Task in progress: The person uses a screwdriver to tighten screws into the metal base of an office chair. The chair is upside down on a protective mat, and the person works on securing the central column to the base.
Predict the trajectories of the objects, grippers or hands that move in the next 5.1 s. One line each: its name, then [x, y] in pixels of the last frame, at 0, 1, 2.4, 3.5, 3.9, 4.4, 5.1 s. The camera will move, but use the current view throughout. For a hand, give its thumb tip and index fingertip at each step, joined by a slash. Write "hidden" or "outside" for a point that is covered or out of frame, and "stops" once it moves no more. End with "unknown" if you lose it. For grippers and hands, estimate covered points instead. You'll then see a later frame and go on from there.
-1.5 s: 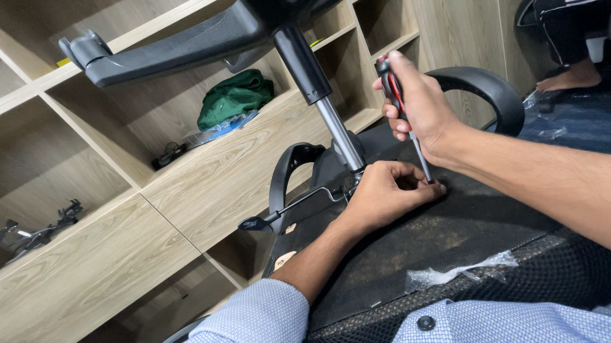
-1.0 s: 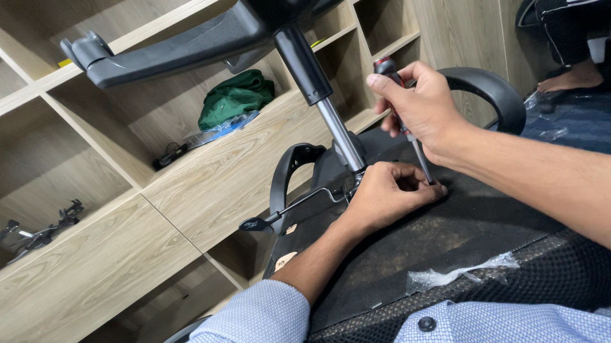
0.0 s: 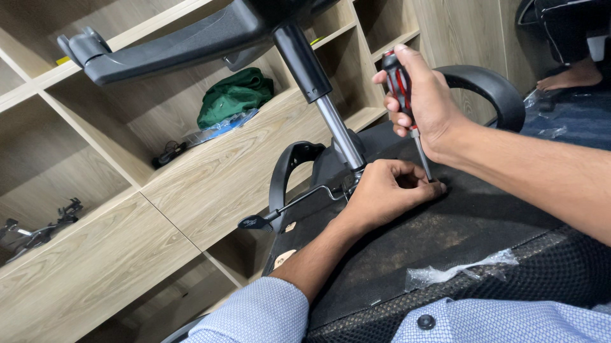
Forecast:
right hand: [399, 52]/[379, 84] [385, 58]/[378, 89] [379, 63]/[382, 89] [391, 54]/[375, 90] [380, 63]/[389, 80] [376, 69]/[388, 80] [411, 43]/[386, 84]

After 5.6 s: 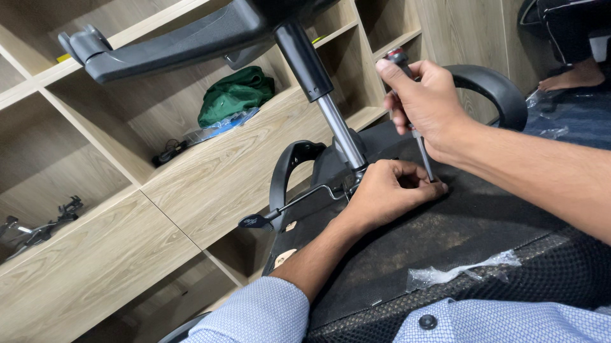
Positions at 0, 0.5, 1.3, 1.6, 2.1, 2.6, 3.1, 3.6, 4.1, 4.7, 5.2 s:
right hand: [384, 64]/[395, 79] [402, 46]/[384, 88] [396, 51]/[380, 93] [377, 67]/[382, 91] [390, 54]/[373, 91] [390, 54]/[379, 89] [382, 69]/[386, 87] [378, 74]/[394, 79] [394, 58]/[377, 94] [392, 62]/[375, 88] [388, 66]/[377, 92]

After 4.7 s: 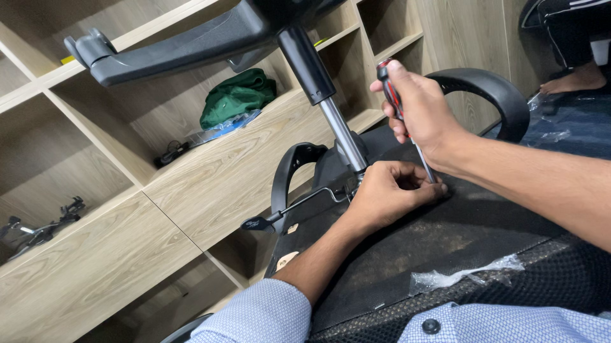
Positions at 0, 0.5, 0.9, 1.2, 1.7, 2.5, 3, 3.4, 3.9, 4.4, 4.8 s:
right hand: [393, 64]/[376, 90] [389, 68]/[378, 93] [382, 81]/[393, 89] [398, 68]/[385, 92] [408, 64]/[391, 90] [390, 74]/[387, 91] [397, 69]/[385, 91] [389, 76]/[393, 86] [384, 80]/[395, 87] [383, 79]/[398, 84] [385, 78]/[383, 95]

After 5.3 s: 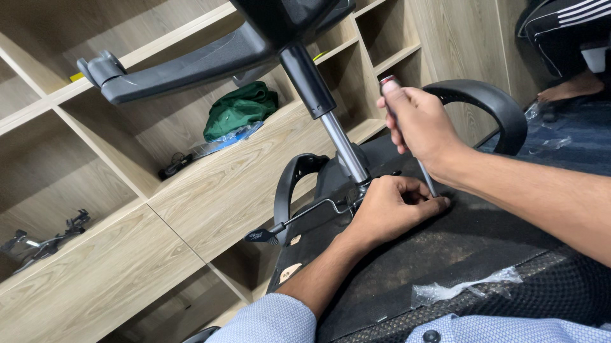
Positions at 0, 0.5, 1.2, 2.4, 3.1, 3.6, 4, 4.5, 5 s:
right hand: [386, 89]/[380, 108] [392, 82]/[379, 107] [381, 89]/[383, 107] [374, 99]/[388, 101] [378, 94]/[387, 102] [378, 100]/[392, 100] [377, 101]/[386, 107] [380, 90]/[376, 113] [391, 79]/[376, 109]

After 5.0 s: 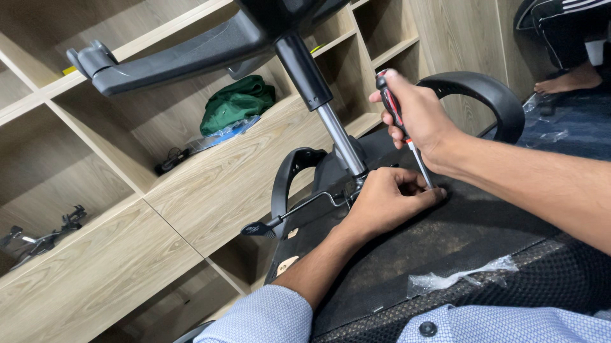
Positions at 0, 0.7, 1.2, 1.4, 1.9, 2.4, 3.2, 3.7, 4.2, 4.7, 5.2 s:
red and black screwdriver: [402, 129] [401, 130] [401, 129] [397, 131] [400, 130] [388, 139] [398, 130] [398, 123] [330, 160] [335, 164] [358, 153]
left hand: [442, 196]/[427, 203] [442, 199]/[425, 205] [442, 197]/[423, 204] [440, 196]/[423, 203] [440, 195]/[422, 204] [442, 196]/[426, 202] [413, 152]/[419, 180] [367, 153]/[381, 161] [327, 227]/[331, 226] [327, 229]/[328, 228] [332, 201]/[336, 210]
right hand: [388, 72]/[374, 102] [385, 76]/[373, 107] [374, 76]/[373, 101] [379, 72]/[368, 104] [376, 71]/[377, 102] [354, 94]/[355, 116] [373, 82]/[371, 103] [376, 79]/[375, 94] [309, 123]/[316, 124] [315, 126]/[321, 130] [337, 110]/[339, 122]

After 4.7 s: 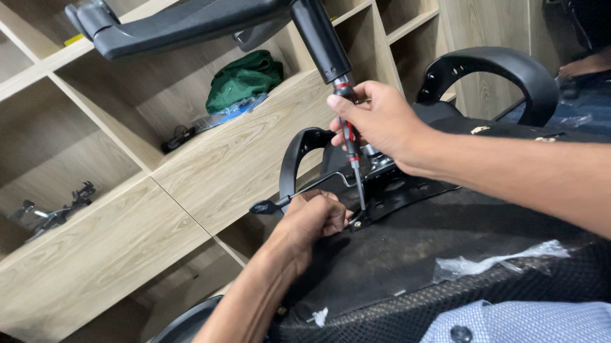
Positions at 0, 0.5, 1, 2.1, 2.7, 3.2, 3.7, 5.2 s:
red and black screwdriver: [351, 143] [376, 131] [357, 125] [354, 144] [356, 155] [360, 151] [354, 153] [381, 145]
small brass screw: [351, 222] hidden hidden [382, 214] [386, 221] stops
left hand: [340, 212]/[341, 211] [346, 183]/[349, 193] [366, 203]/[372, 188] [380, 209]/[380, 206] [386, 220]/[378, 213] [386, 223]/[379, 214] [388, 220]/[383, 207] [390, 223]/[385, 214]
right hand: [332, 100]/[337, 106] [356, 83]/[356, 97] [329, 73]/[332, 83] [330, 98]/[327, 96] [316, 106]/[332, 99] [335, 95]/[329, 96] [318, 91]/[320, 93] [374, 72]/[364, 72]

